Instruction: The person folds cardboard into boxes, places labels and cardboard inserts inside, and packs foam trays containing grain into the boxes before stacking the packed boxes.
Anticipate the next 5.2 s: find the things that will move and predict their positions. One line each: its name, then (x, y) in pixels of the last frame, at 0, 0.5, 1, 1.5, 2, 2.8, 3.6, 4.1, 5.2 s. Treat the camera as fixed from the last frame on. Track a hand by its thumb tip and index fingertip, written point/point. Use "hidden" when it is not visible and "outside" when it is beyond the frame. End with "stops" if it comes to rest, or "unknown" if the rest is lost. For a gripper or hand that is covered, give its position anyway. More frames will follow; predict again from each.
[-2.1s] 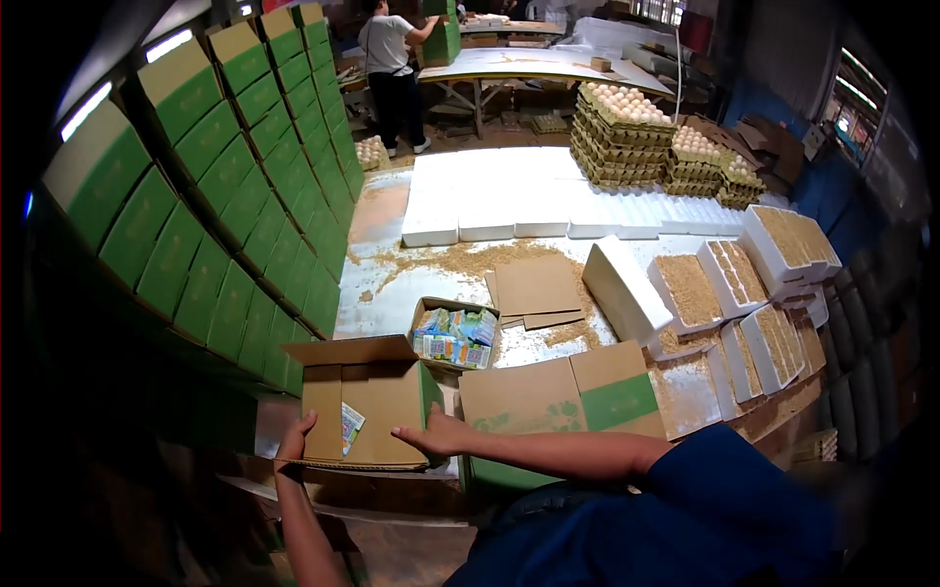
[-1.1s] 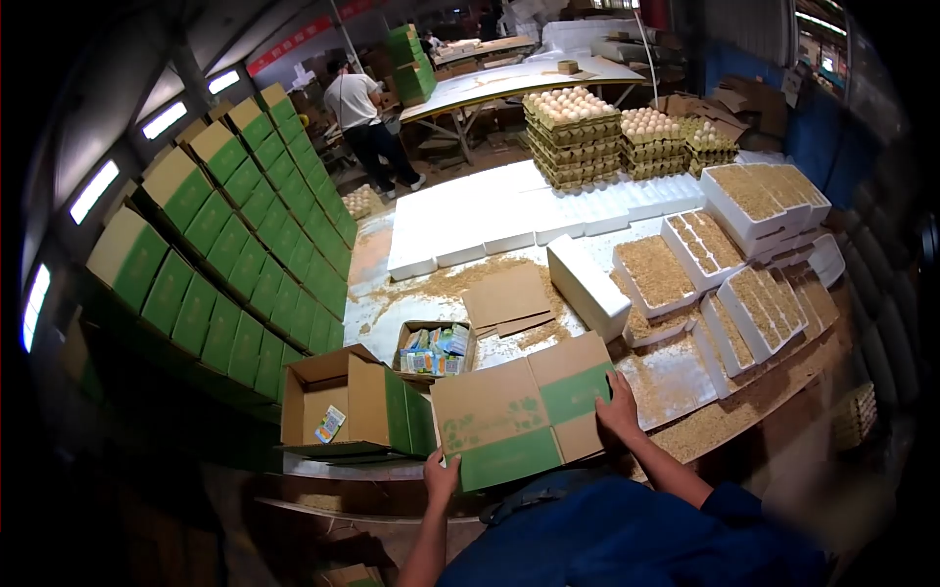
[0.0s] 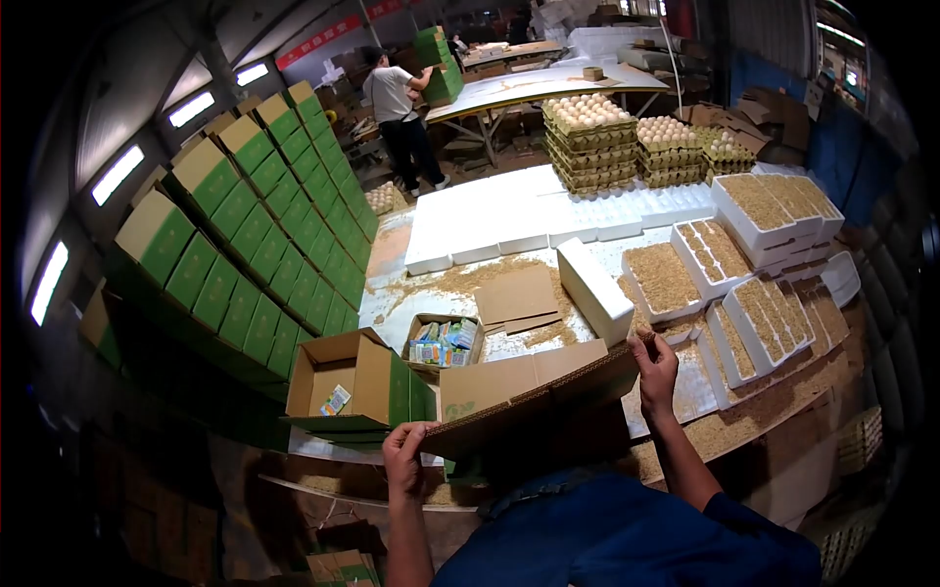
green cardboard box: (532, 411) (545, 412) (531, 402) (534, 389) (534, 391) (537, 397) (564, 407) (546, 419) (552, 413)
left hand: (415, 427)/(425, 428) (441, 457)/(450, 449) (441, 424)/(436, 380) (481, 386)/(448, 346) (501, 474)/(507, 418) (497, 412)/(468, 374) (446, 359)/(459, 358) (445, 411)/(461, 411) (491, 425)/(485, 414)
right hand: (634, 340)/(636, 331) (632, 344)/(640, 323) (622, 357)/(612, 315) (562, 355)/(593, 320) (569, 368)/(570, 351) (568, 392)/(564, 383) (595, 375)/(619, 338) (590, 423)/(597, 385) (661, 305)/(658, 314)

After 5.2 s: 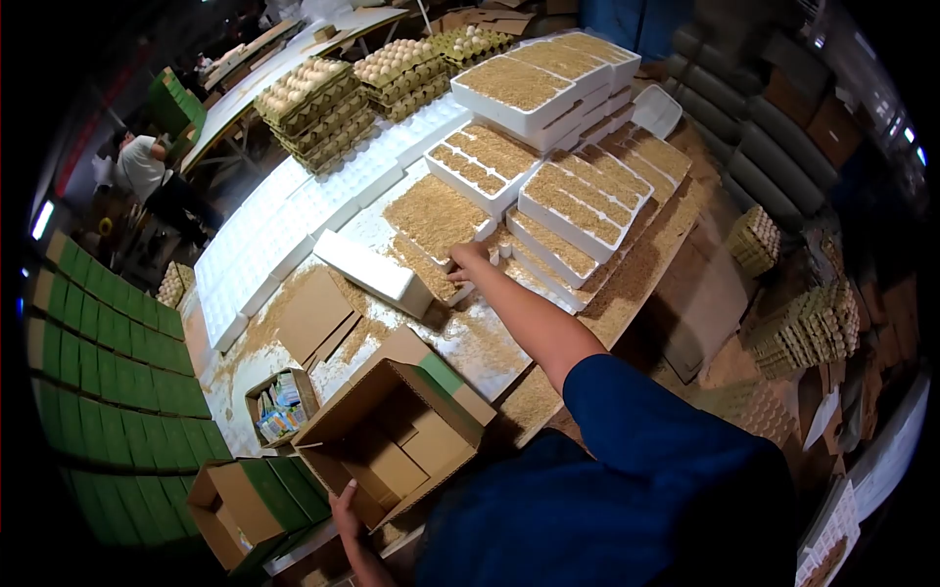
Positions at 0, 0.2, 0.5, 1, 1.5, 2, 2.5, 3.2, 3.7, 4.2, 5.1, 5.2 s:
green cardboard box: (389, 443) (387, 444) (386, 444) (389, 445) (388, 443) (391, 444) (381, 445) (389, 506) (382, 500) (374, 450) (386, 440) (380, 435)
white foam tray filled with grain: (438, 217) (438, 218) (439, 222) (443, 235) (446, 252) (452, 264) (480, 274) (381, 440) (387, 433) (388, 439) (396, 433) (396, 433)
left hand: (350, 483)/(343, 470) (351, 484)/(344, 471) (349, 483)/(343, 470) (348, 479)/(340, 465) (347, 478)/(340, 464) (347, 479)/(339, 462) (346, 473)/(346, 461) (333, 468)/(348, 455) (315, 469)/(328, 449) (425, 481)/(397, 427) (347, 409)/(351, 391) (293, 344)/(293, 334)
right hand: (448, 248)/(451, 257) (450, 249)/(454, 256) (460, 249)/(467, 260) (470, 261)/(476, 267) (465, 281)/(478, 288) (483, 281)/(486, 283) (555, 294)/(543, 290) (419, 427)/(440, 418) (405, 435)/(415, 420) (426, 423)/(403, 394) (422, 408)/(401, 379) (415, 411)/(399, 384)

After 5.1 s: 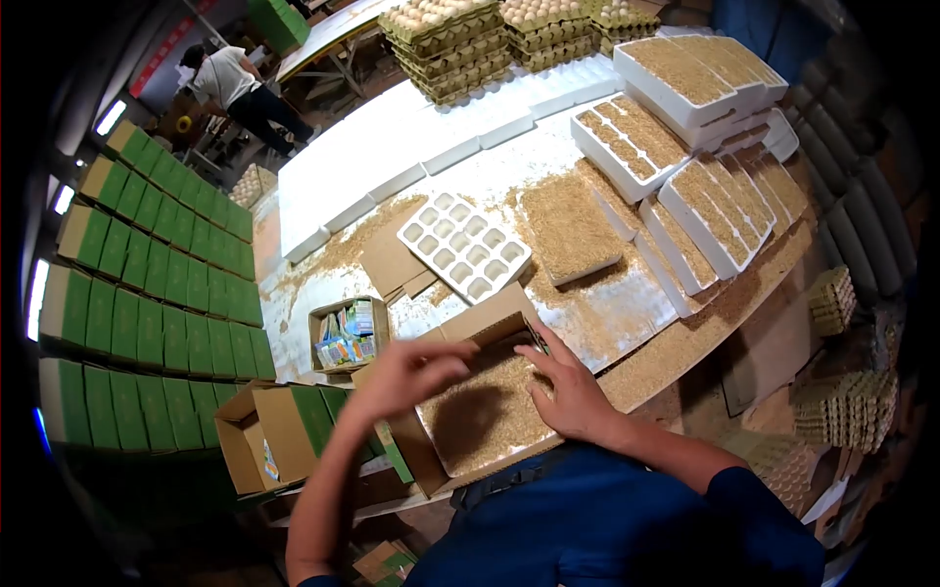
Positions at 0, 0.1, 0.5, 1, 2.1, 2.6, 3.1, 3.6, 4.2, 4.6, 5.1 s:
green cardboard box: (473, 404) (467, 396) (473, 383) stops
empty white foam tray: (464, 247) (464, 247) (464, 247) (454, 241) (491, 150) (498, 131) (502, 146) stops
brown cardboard insert sheet: (391, 257) (391, 257) (393, 252) (394, 250) (372, 221) (330, 226) (340, 176) (373, 283) (476, 380) (458, 388) (452, 389)
left hand: (461, 371)/(466, 350) (397, 278)/(398, 267) (410, 288)/(396, 256) (397, 277)/(394, 269) (356, 254)/(355, 238) (308, 261)/(308, 253) (295, 215)/(297, 213) (301, 358)/(301, 348) (469, 460)/(469, 438) (488, 437)/(497, 389) (452, 419)/(465, 390)
right hand: (537, 384)/(525, 348) (529, 386)/(519, 353) (553, 312)/(539, 299) (500, 271)/(495, 270) (472, 192)/(477, 200) (485, 170)/(496, 163) (437, 219)/(434, 218) (513, 272)/(490, 240) (538, 367)/(525, 337) (517, 393)/(505, 362) (524, 370)/(507, 341)

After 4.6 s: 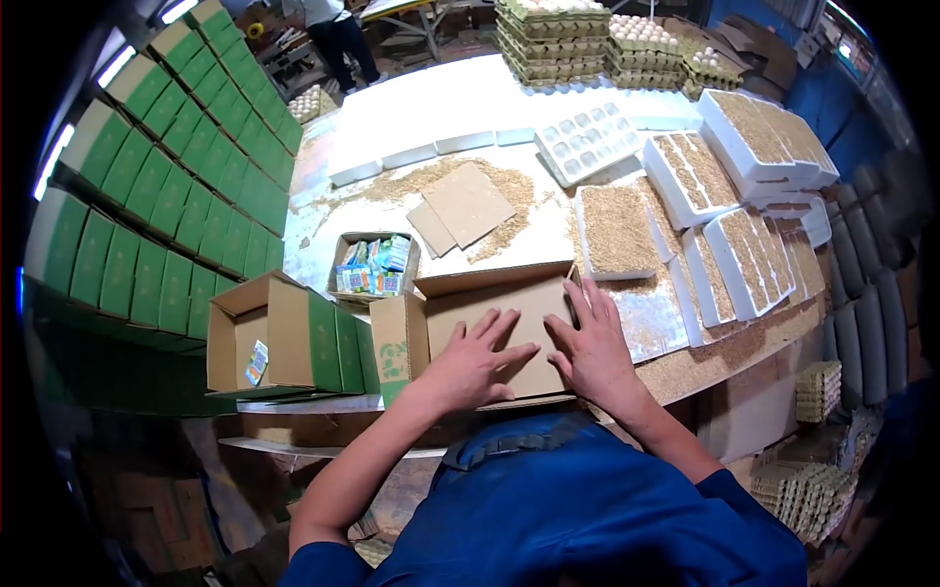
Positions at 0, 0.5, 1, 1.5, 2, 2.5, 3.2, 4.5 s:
left hand: (509, 393)/(534, 345) (491, 359)/(511, 333) (398, 259)/(383, 251) (373, 274)/(369, 270) (370, 286)/(372, 283) (360, 263)/(364, 261) (384, 291)/(379, 288) (386, 284)/(380, 280)
right hand: (556, 352)/(554, 318) (568, 333)/(561, 300) (576, 335)/(562, 310) stops

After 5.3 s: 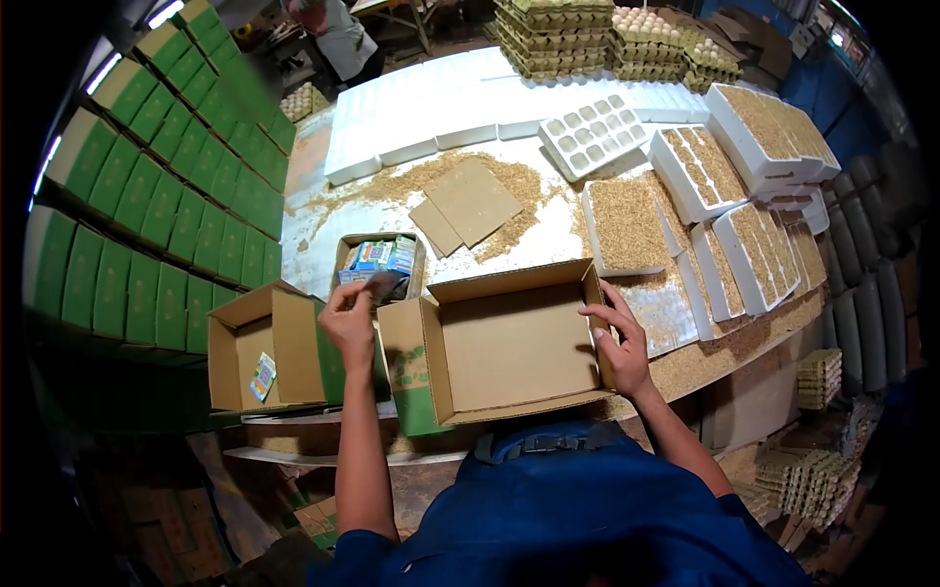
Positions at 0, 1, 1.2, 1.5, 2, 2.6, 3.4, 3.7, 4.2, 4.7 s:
green cardboard box: (517, 346) (521, 345) (521, 341) (522, 343) (519, 355) (515, 364) (506, 369) (488, 349) (253, 345) (226, 355)
brown cardboard insert sheet: (519, 352) (515, 354) (509, 346) (505, 350) (504, 361) (521, 360) (511, 372) (496, 342) (254, 326) (236, 335)
small colorful label card: (382, 285) (546, 328) (531, 328) (532, 327) (535, 331) (532, 335) (529, 353) (523, 332) (291, 309) (257, 317)
left hand: (366, 291)/(364, 287) (430, 361)/(433, 341) (436, 355)/(435, 331) (437, 364)/(435, 335) (462, 409)/(445, 367) (467, 409)/(468, 379) (456, 395)/(452, 366) (343, 446)/(336, 424) (210, 399)/(237, 390) (214, 399)/(231, 388)
right hand: (601, 335)/(585, 313) (584, 321)/(586, 301) (553, 336)/(583, 297) (553, 334)/(582, 294) (559, 333)/(575, 311) (556, 336)/(562, 314) (572, 351)/(568, 330) (564, 343)/(546, 337) (327, 308)/(325, 310) (269, 313)/(286, 304)

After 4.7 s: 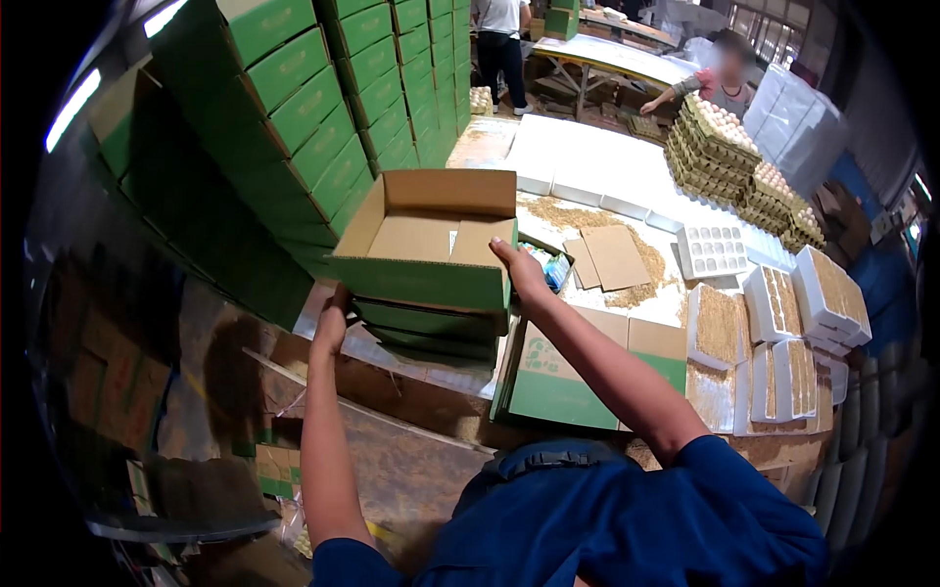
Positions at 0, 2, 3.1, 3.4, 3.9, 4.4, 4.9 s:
green cardboard box: (429, 247) (458, 238) stops
green cardboard box: (590, 370) (607, 367) (701, 365) (698, 355) (693, 369) (711, 355) (684, 355)
left hand: (340, 283)/(354, 286) (398, 378)/(396, 377) (574, 356)/(561, 337) (587, 346)/(587, 335) (604, 387)/(606, 381) (610, 355)/(612, 324) (621, 352)/(617, 294)
right hand: (499, 240)/(495, 245) (675, 395)/(684, 384) (761, 343)/(755, 329) (747, 334)/(752, 325) (754, 328)/(753, 318) (764, 347)/(762, 313) (694, 333)/(704, 315)

